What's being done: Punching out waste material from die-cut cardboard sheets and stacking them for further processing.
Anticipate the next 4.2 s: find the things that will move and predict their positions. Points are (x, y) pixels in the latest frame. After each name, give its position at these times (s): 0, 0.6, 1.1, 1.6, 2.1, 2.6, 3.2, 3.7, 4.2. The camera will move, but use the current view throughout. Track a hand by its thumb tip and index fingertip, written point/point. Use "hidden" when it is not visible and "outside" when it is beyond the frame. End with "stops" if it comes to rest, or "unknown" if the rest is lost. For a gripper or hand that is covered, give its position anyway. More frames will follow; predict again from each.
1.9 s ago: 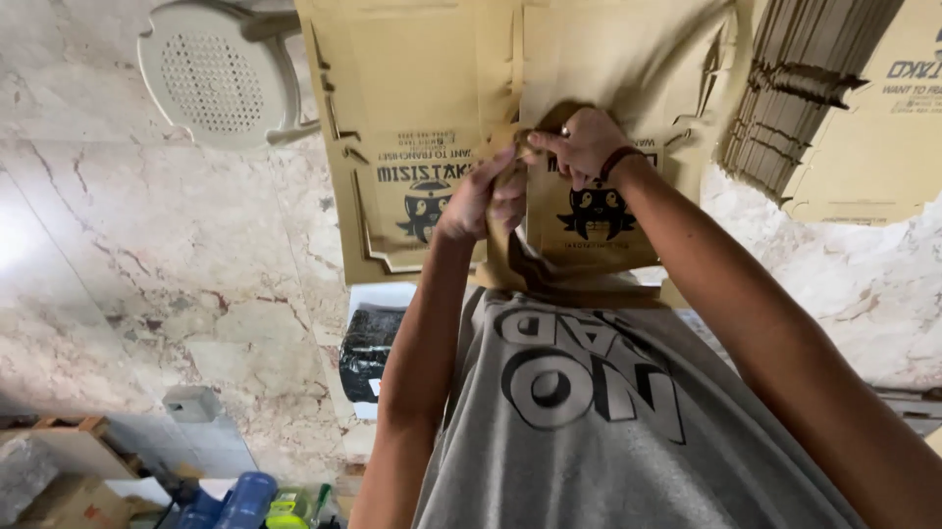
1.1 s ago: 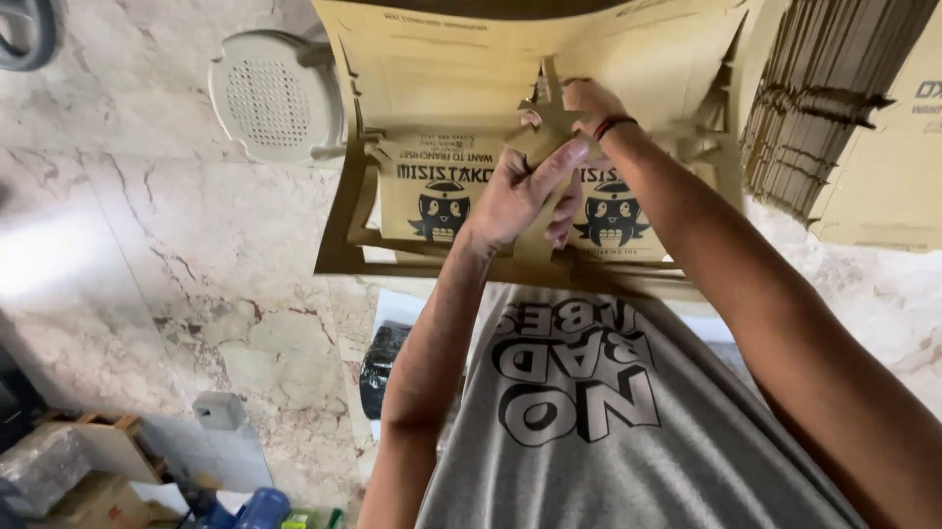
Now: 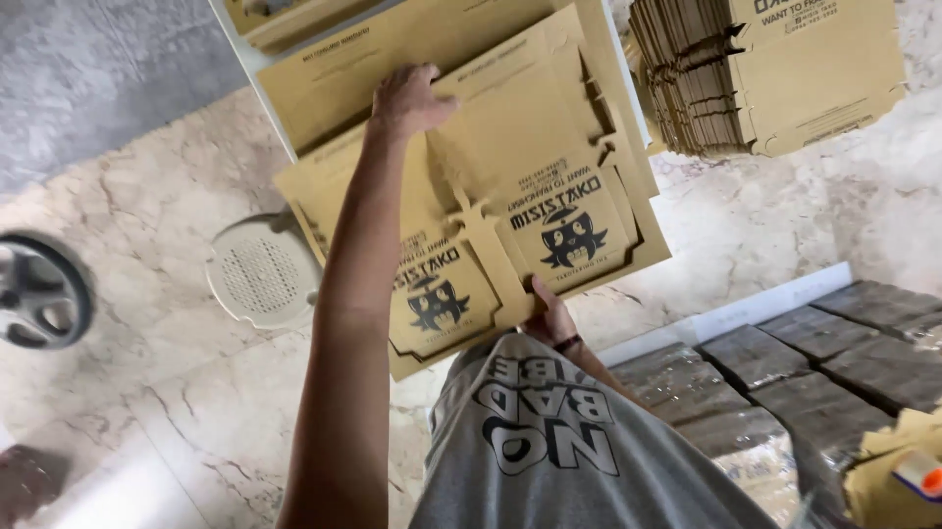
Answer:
large printed die-cut cardboard sheets: (471, 206) (626, 242) (604, 277) (477, 243) (482, 230) (475, 223) (485, 209) (469, 210) (475, 178)
silver-backed cardboard waste strip: hidden hidden hidden hidden hidden hidden hidden (278, 153) (160, 195)
left hand: (459, 99)/(434, 68) (595, 154)/(612, 128) (483, 349)/(480, 345) (524, 346)/(524, 337) (484, 336)/(501, 321) (403, 365)/(396, 352) (284, 284)/(285, 255) (259, 144)/(255, 147) (186, 228)/(182, 214)
right hand: (534, 277)/(519, 273) (689, 337)/(686, 318) (817, 160)/(820, 98) (398, 192)/(387, 146) (637, 237)/(651, 234) (638, 224)/(639, 222) (636, 217)/(644, 215) (626, 222)/(633, 228) (621, 202)/(636, 208)

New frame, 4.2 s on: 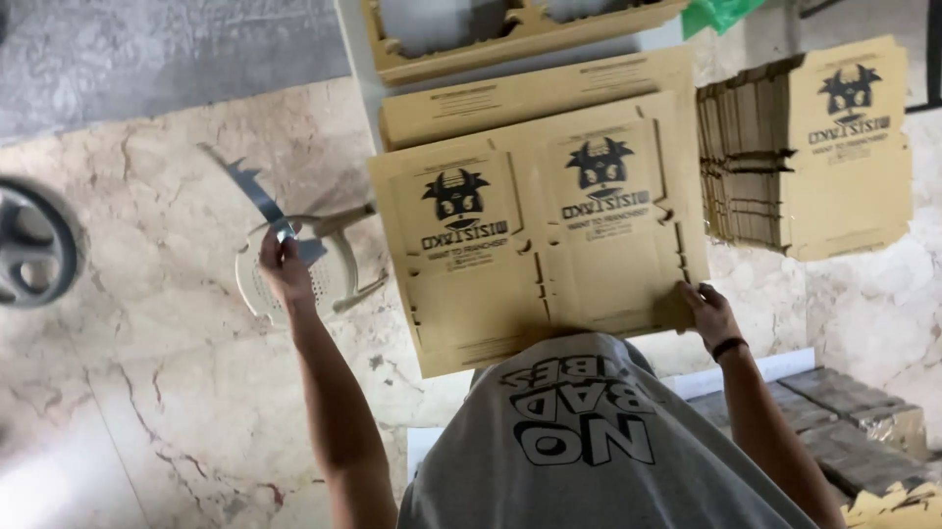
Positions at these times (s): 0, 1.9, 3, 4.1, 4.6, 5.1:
large printed die-cut cardboard sheets: (539, 235) (558, 208) (532, 236) stops
left hand: (280, 240)/(280, 226) (560, 261)/(558, 236) (668, 294)/(643, 232) (661, 280)/(700, 273) (660, 285)/(675, 296) (637, 296)/(650, 247)
right hand: (675, 285)/(681, 290) (764, 194)/(762, 194) (670, 310)/(678, 310) (677, 310)/(676, 303) (673, 312)/(677, 312) (671, 309)/(679, 312)

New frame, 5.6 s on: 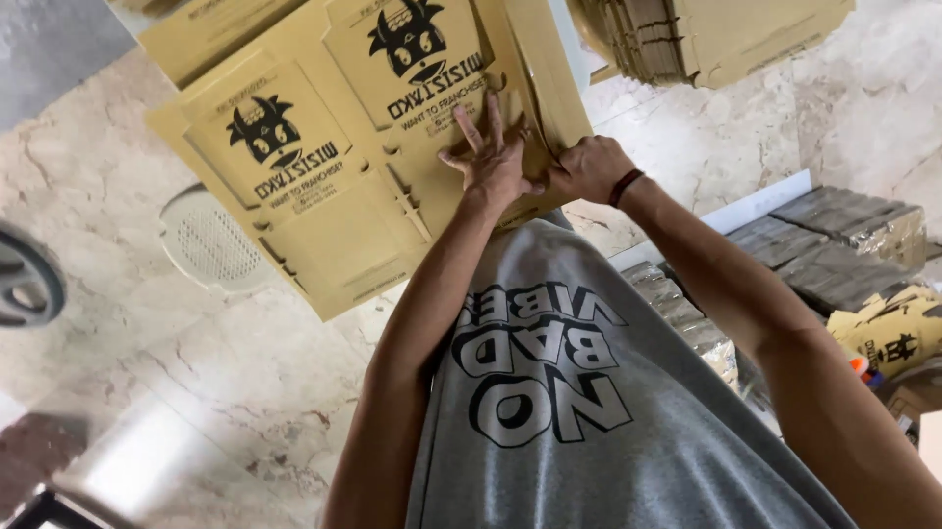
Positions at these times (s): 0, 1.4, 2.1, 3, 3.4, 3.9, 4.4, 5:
large printed die-cut cardboard sheets: (375, 140) (363, 168) (377, 165) (383, 175) (389, 174) (385, 166) (374, 173) (389, 166)
left hand: (545, 192)/(529, 112) (450, 209)/(505, 203) (434, 201)/(499, 196) (425, 195)/(500, 186) (443, 200)/(505, 188) (459, 211)/(497, 154) (492, 204)/(489, 173) (515, 228)/(512, 215)
right hand: (549, 170)/(576, 180) (474, 226)/(469, 248) (461, 247)/(454, 257) (452, 241)/(441, 257) (458, 240)/(447, 245) (463, 234)/(460, 266) (447, 241)/(443, 263) (474, 255)/(468, 253)

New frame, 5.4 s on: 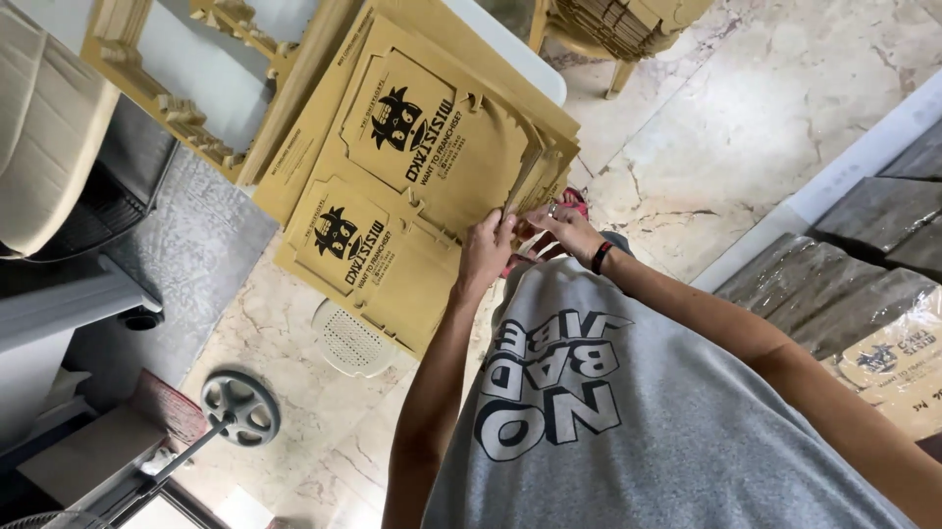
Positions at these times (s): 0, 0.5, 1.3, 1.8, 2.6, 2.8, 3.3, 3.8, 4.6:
large printed die-cut cardboard sheets: (412, 213) (406, 211) (377, 225) (378, 231) (365, 229) stops
bunch of printed cardboard box blanks: (449, 159) (442, 155) (423, 149) (454, 152) (569, 122) (444, 164) (413, 199) (443, 198) (376, 222)
small cardboard scraps: hidden hidden hidden hidden hidden (371, 96) (402, 181) (444, 192) (358, 211)
left hand: (513, 219)/(512, 227) (536, 216)/(530, 212) (498, 225)/(498, 225) (471, 235)/(477, 241) (484, 191)/(448, 152) (345, 215)/(271, 192) (360, 269)/(339, 254) (343, 299)/(269, 266) (377, 219)/(383, 221)
right hand: (526, 214)/(526, 226) (578, 168)/(574, 178) (515, 191)/(522, 178) (548, 155)/(565, 144) (595, 143)/(627, 73) (537, 178)/(513, 140) (490, 161)/(496, 145) (505, 162)/(505, 155) (360, 225)/(376, 217)

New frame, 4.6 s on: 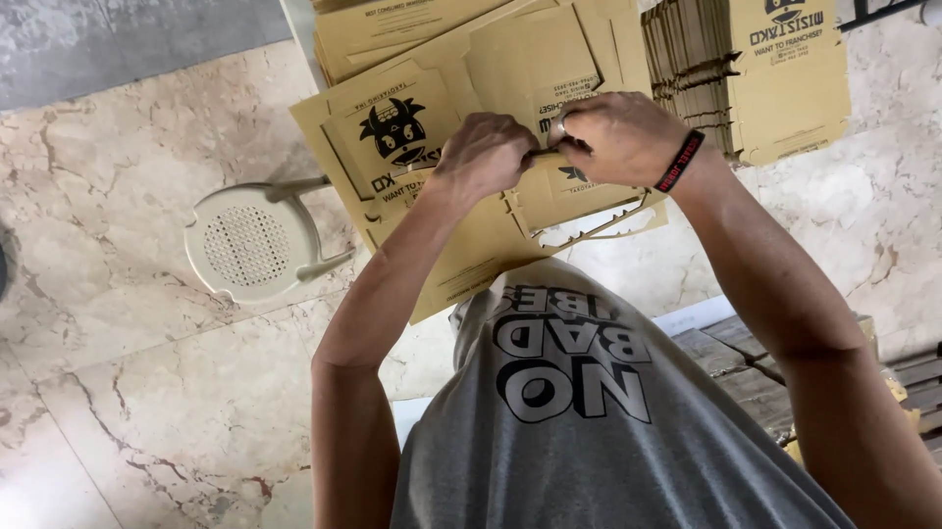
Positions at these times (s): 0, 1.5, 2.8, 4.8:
small cardboard scraps: (558, 132) (552, 115) (602, 97) hidden
left hand: (524, 150)/(526, 156) (532, 169)/(523, 160) (512, 151)/(516, 166) (501, 177)/(517, 159)
right hand: (555, 147)/(565, 150) (578, 135)/(587, 133) (603, 92)/(604, 98) unknown

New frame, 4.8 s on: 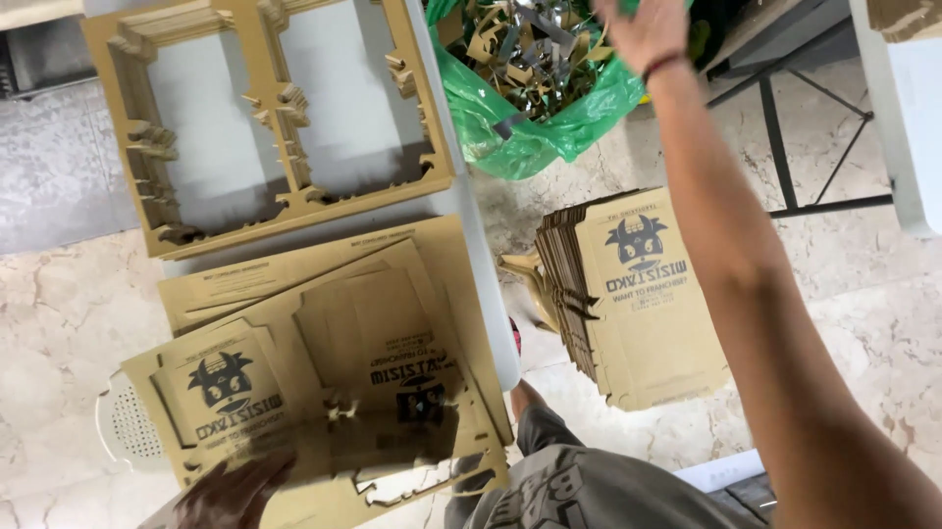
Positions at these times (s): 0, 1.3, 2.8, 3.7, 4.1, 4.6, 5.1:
large printed die-cut cardboard sheets: (316, 404) (316, 404) (333, 364) (339, 385) (349, 382) (345, 384) (346, 391)
bunch of printed cardboard box blanks: (346, 441) (694, 329) (636, 327) (636, 327) hidden hidden hidden
left hand: (268, 474)/(289, 455) outside outside outside/(182, 509) (344, 493)/(285, 442) (315, 495)/(359, 492) (341, 491)/(340, 493)

